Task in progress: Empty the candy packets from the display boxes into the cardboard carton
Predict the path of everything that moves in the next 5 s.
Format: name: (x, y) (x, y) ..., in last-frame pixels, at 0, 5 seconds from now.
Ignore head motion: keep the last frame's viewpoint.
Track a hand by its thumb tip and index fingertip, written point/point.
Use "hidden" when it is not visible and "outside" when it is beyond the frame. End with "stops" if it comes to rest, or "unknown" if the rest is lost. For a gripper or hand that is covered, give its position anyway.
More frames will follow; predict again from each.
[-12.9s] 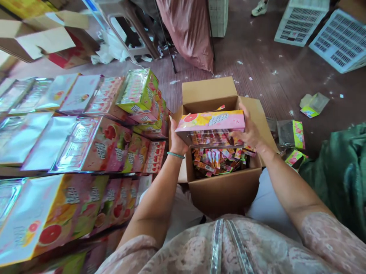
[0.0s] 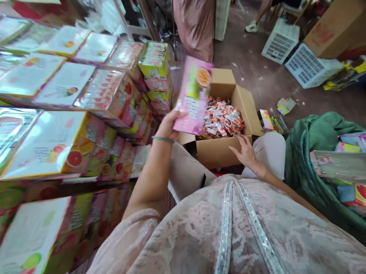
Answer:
purple passion fruit display box: (194, 95) (233, 93)
left hand: (187, 118)/(188, 113) (197, 82)/(207, 87)
right hand: (231, 148)/(233, 137) (249, 94)/(249, 87)

